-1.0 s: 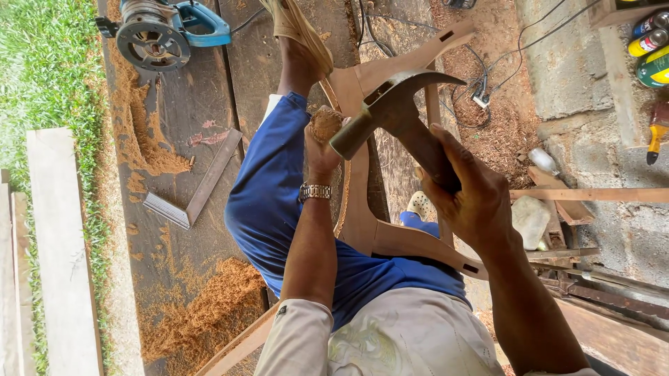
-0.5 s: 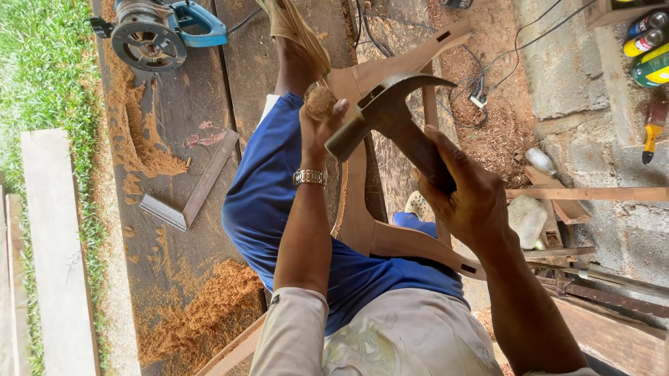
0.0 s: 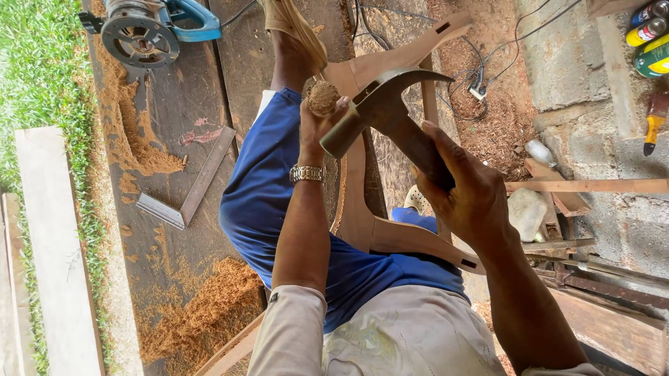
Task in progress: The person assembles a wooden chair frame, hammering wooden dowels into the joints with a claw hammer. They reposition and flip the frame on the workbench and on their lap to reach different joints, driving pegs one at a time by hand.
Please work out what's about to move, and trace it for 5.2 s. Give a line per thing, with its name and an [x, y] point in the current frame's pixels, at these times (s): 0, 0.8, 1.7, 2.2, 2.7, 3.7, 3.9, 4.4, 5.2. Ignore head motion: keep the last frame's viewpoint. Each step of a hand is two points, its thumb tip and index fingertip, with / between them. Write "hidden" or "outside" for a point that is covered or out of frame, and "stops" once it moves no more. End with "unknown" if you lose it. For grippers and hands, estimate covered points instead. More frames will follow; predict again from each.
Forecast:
claw hammer with dark handle: [395, 121] [377, 130] [361, 127] [352, 131] [357, 130] [378, 135] [375, 134] [361, 143] [354, 141]
wooden-handled chisel: [322, 99] [321, 118] [337, 131] hidden hidden hidden hidden [341, 138] [336, 136]
left hand: [347, 100]/[342, 102] [355, 125]/[335, 108] [355, 129]/[344, 116] [356, 130]/[346, 118] [355, 125]/[342, 110] [355, 126]/[339, 114] [356, 126]/[345, 116] [359, 137]/[356, 125] [359, 138]/[346, 121]
right hand: [418, 171]/[433, 122] [404, 176]/[413, 129] [383, 168]/[387, 122] [382, 171]/[378, 122] [386, 172]/[384, 126] [398, 182]/[404, 135] [397, 181]/[402, 134] [385, 184]/[388, 139] [383, 186]/[381, 138]

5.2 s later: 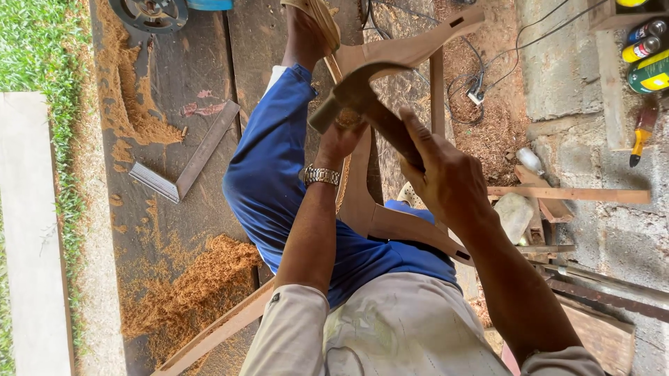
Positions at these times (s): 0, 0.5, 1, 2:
claw hammer with dark handle: [378, 113] [386, 121] [397, 121] [379, 127]
wooden-handled chisel: [348, 117] [344, 101] [348, 109] [353, 126]
right hand: [401, 162]/[407, 111] [407, 168]/[413, 119] [414, 170]/[426, 121] [403, 169]/[408, 125]

